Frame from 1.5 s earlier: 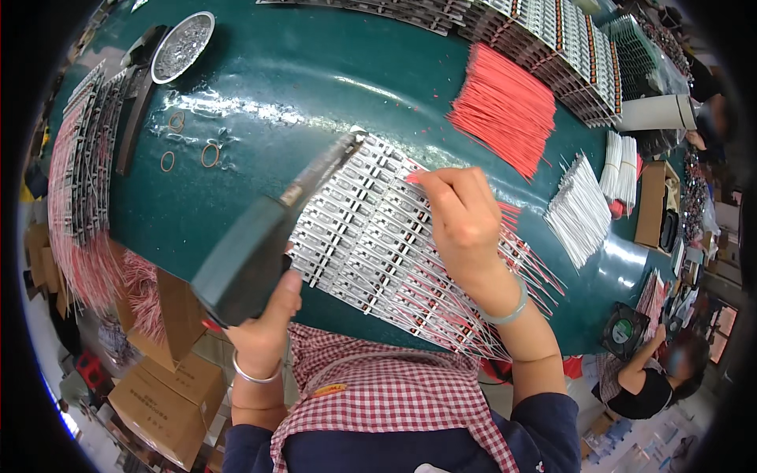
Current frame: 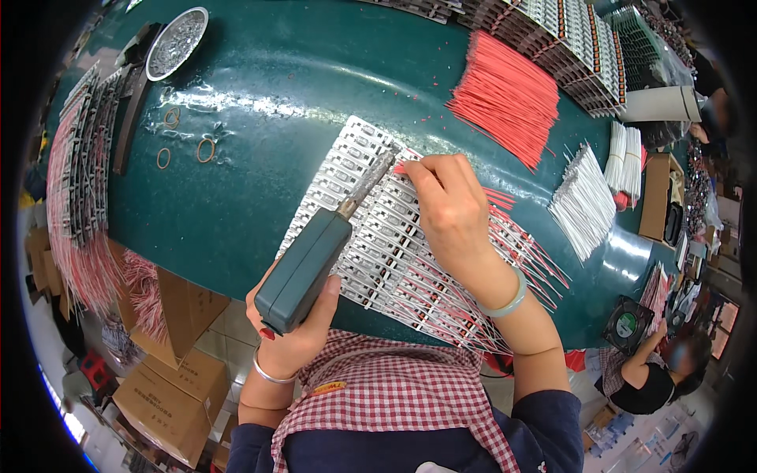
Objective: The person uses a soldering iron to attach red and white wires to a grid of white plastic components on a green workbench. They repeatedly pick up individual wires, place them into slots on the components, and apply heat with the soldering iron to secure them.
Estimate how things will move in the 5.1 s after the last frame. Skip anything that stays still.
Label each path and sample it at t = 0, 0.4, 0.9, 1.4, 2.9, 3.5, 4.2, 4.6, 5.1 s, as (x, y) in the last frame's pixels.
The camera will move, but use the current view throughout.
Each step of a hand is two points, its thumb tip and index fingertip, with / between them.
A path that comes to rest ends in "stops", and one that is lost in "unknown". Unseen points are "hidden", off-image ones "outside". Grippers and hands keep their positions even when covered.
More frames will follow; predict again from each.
dark green soldering gun: (310, 260) (302, 262) (313, 264) (317, 265) (301, 276) (311, 274) (295, 281) (293, 283) (303, 285)
small bunch of red wires: (493, 197) (494, 203) (488, 204) (487, 203) (486, 219) (481, 220) (482, 219) (482, 234) (479, 232)
left hand: (332, 283)/(319, 262) (326, 285)/(313, 267) (330, 286)/(321, 269) (330, 284)/(323, 271) (323, 295)/(313, 279) (327, 291)/(318, 279) (318, 300)/(307, 286) stops
right hand: (420, 188)/(412, 168) (420, 196)/(413, 175) (414, 196)/(407, 175) (413, 196)/(408, 175) (408, 210)/(403, 187) (405, 206)/(402, 185) (405, 204)/(402, 185) (403, 215)/(398, 196) (401, 212)/(399, 200)

